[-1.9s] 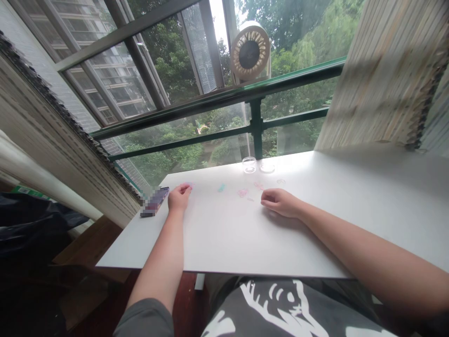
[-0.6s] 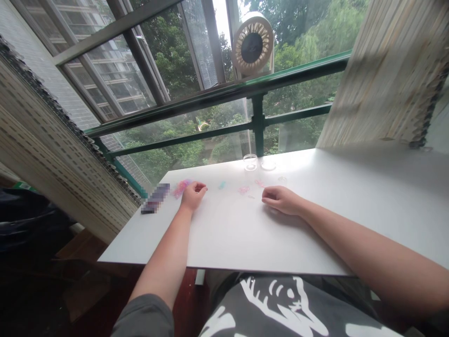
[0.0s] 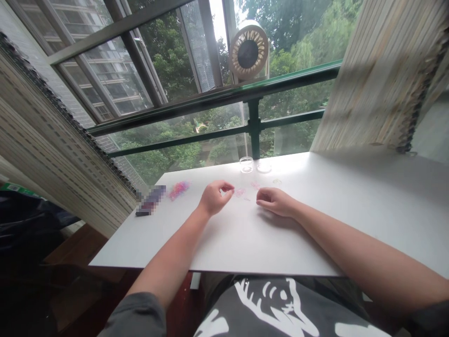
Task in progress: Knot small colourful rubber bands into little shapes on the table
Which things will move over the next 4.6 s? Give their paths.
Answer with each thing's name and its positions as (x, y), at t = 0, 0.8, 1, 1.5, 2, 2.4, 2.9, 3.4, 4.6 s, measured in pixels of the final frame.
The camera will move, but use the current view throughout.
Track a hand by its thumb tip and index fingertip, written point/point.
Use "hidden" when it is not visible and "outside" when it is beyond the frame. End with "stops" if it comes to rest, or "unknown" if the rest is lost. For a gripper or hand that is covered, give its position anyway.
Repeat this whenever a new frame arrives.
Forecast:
small pink rubber band: (234, 190) (253, 195) (253, 195) (255, 197) hidden hidden hidden hidden hidden
left hand: (232, 191)/(233, 189) (252, 197)/(254, 196) (252, 197)/(255, 196) (255, 200)/(256, 198) (257, 202)/(256, 201) (255, 202)/(255, 201) (255, 203)/(254, 203) (256, 205)/(255, 206) (256, 208)/(255, 208)

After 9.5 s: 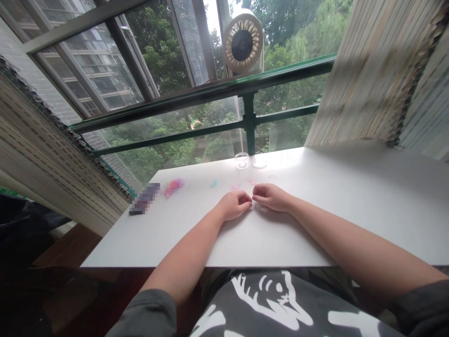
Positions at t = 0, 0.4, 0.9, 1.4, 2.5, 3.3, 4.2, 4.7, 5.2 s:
left hand: (252, 205)/(251, 204) (252, 205)/(251, 204) (251, 205)/(251, 204) (252, 205)/(252, 203) (252, 206)/(252, 203) (252, 206)/(252, 204) (252, 205)/(251, 203) (252, 205)/(252, 204) (244, 200)/(242, 194)

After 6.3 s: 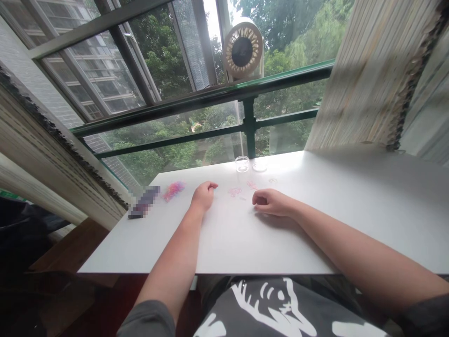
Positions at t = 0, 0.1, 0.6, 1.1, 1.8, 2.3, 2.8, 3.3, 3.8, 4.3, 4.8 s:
small red rubber band: hidden hidden hidden hidden hidden hidden hidden hidden hidden (202, 185) (252, 197)
left hand: (211, 189)/(217, 187) (213, 190)/(218, 188) (236, 201)/(238, 201) (246, 207)/(248, 207) (211, 189)/(211, 188) (210, 188)/(210, 186) (161, 212)/(161, 204) (182, 203)/(181, 199) (183, 199)/(183, 196) (201, 188)/(201, 185) (254, 198)/(253, 196)

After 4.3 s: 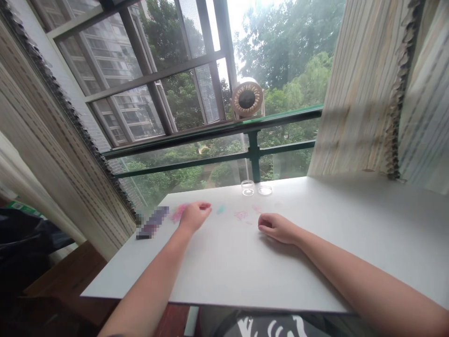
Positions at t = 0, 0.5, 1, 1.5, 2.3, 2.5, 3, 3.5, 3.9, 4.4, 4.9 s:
small red rubber band: (210, 207) (260, 221) (260, 223) (261, 224) (260, 223) (260, 223) (261, 223) (261, 222) (261, 223) hidden hidden
left hand: (210, 210)/(210, 207) (261, 223)/(260, 220) (262, 229)/(259, 224) stops

